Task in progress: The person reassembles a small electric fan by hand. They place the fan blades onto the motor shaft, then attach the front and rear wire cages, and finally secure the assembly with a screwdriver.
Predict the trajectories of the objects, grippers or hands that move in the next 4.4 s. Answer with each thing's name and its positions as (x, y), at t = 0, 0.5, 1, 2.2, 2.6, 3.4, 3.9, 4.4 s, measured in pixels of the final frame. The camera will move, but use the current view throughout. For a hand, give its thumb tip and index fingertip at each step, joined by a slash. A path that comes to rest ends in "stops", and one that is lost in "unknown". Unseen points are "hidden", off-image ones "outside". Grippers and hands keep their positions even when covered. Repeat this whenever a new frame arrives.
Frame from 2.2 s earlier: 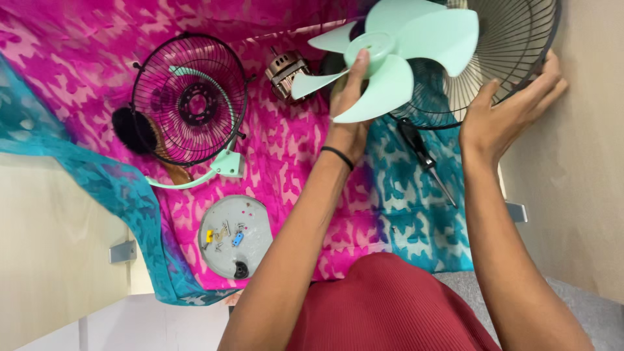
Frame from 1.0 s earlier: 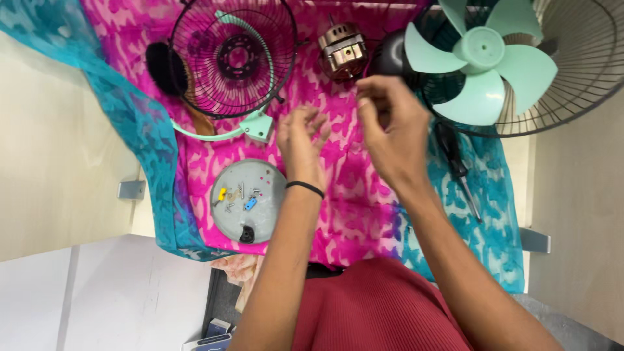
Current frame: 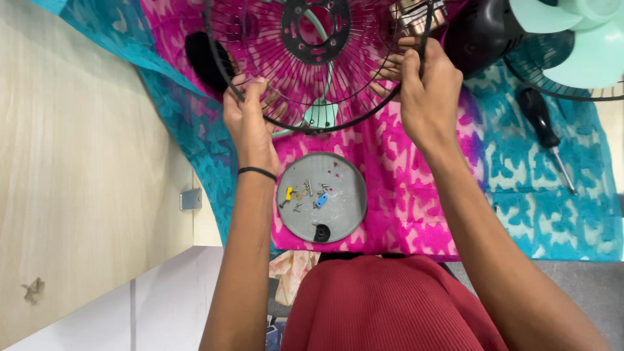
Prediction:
black rear wire cage with hub plate: (316, 27) (263, 67) (265, 70) (346, 98) (390, 95) (476, 157) (467, 160) (484, 139)
metal fan motor: (419, 16) (411, 14) outside (468, 158) (463, 157) stops
left hand: (262, 80)/(255, 73) (203, 119)/(236, 101) (199, 119)/(231, 102) (281, 142)/(311, 128) (327, 135)/(348, 119) (415, 165)/(426, 162) (405, 164)/(415, 164) (328, 201)/(329, 191)
right hand: (409, 50)/(398, 45) outside (371, 7)/outside (439, 183)/(492, 137) (469, 203)/(536, 135) (576, 181)/(579, 158) (580, 177)/(585, 159) (421, 190)/(411, 186)

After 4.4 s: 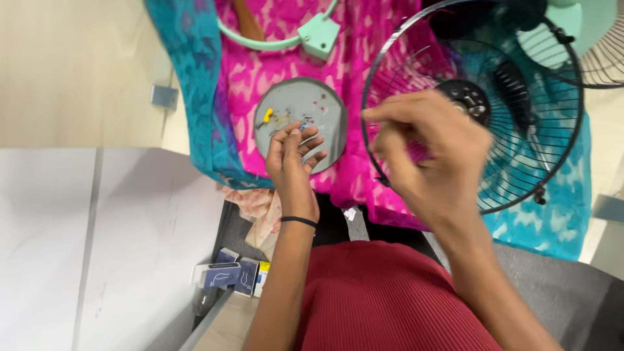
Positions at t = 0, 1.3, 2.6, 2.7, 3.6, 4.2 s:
left hand: (291, 137)/(294, 128) (259, 160)/(253, 150) (250, 160)/(241, 142) (250, 158)/(238, 139) (254, 155)/(252, 149) (240, 155)/(237, 148)
right hand: (387, 128)/(378, 120) (266, 154)/(266, 148) (285, 167)/(284, 161) (281, 166)/(281, 160) (290, 133)/(290, 127) (285, 146)/(285, 138)

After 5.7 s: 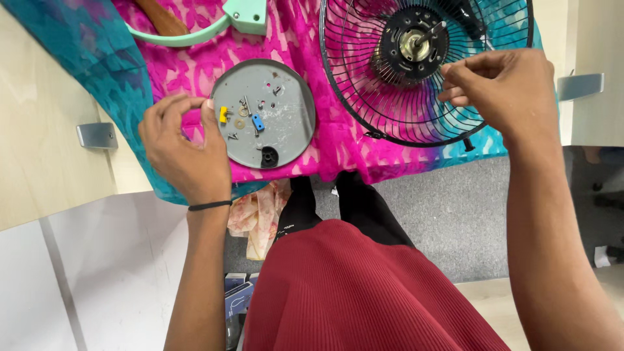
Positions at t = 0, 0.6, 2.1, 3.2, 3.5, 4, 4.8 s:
black rear wire cage with hub plate: (416, 44) (416, 44) (424, 40) (421, 44) (425, 46) (425, 48) (427, 60)
small metal screw: (441, 66) (434, 64) (422, 71) (425, 69) (415, 67) hidden hidden
left hand: (209, 106)/(199, 107) (310, 74)/(313, 66) (350, 81)/(355, 78) (352, 85)/(358, 83) (353, 86)/(358, 85) (358, 84)/(363, 82) (368, 88)/(364, 94)
right hand: (449, 67)/(454, 66) (443, 64)/(449, 65) (433, 70)/(432, 76) (433, 73)/(435, 73) (426, 64)/(431, 58) (409, 48)/(419, 48) (434, 78)/(442, 73)

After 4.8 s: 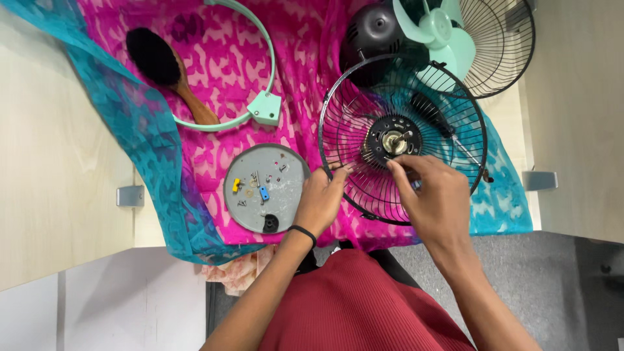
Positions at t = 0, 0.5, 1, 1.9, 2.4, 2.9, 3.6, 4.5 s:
black rear wire cage with hub plate: (396, 140) (393, 133) (386, 131) (385, 135) (385, 135) (390, 134) (393, 135) (388, 133)
small metal screw: hidden hidden (405, 102) (391, 113) (391, 113) (395, 117) hidden (413, 119)
left hand: (344, 164)/(345, 166) (326, 153)/(341, 155) (321, 158)/(338, 158) (317, 154)/(330, 155) (316, 147)/(328, 150) (323, 144)/(337, 148) (326, 140)/(332, 153) (319, 148)/(334, 149)
right hand: (392, 163)/(400, 158) (457, 118)/(465, 109) (413, 104)/(411, 97) (404, 114)/(399, 106) (403, 117)/(398, 108) (407, 116)/(402, 107) (398, 112)/(393, 104) (421, 118)/(417, 111)

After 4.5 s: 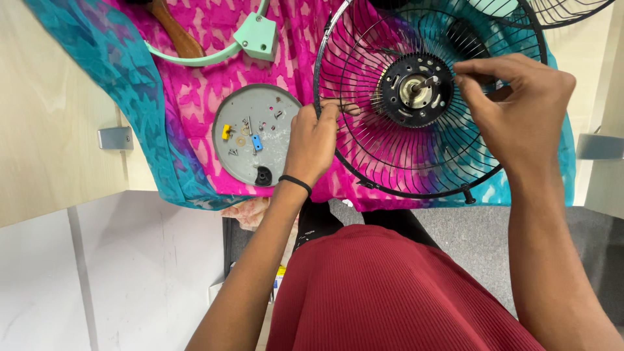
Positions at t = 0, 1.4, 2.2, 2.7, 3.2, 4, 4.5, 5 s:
small metal screw: (452, 75) hidden hidden hidden hidden hidden (423, 120) (413, 117)
right hand: (463, 74)/(459, 64) (443, 80)/(438, 74) (441, 90)/(447, 80) (438, 91)/(452, 73) (445, 87)/(460, 75) (448, 127)/(452, 126) (427, 123)/(430, 119) (418, 120)/(426, 110)

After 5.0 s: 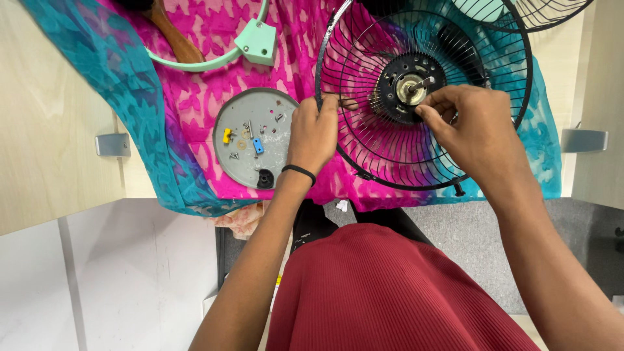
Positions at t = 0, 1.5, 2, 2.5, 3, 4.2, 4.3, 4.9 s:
black rear wire cage with hub plate: (412, 88) (483, 22) (202, 16) (225, 35) (214, 66) (238, 59) (244, 60) (267, 56)
small metal screw: (414, 109) hidden hidden (543, 75) hidden (452, 123) (452, 125) (467, 127)
left hand: (330, 95)/(345, 104) (348, 46)/(372, 45) (179, 124)/(198, 107) (189, 137)/(197, 129) (191, 157)/(205, 136) (211, 145)/(225, 123) (216, 144)/(228, 122) (231, 139)/(246, 116)
right hand: (420, 111)/(426, 102) (541, 80)/(539, 73) (550, 82)/(545, 73) (540, 88)/(536, 75) (396, 120)/(390, 102) (470, 122)/(464, 117) (468, 123)/(465, 118) (482, 132)/(480, 126)

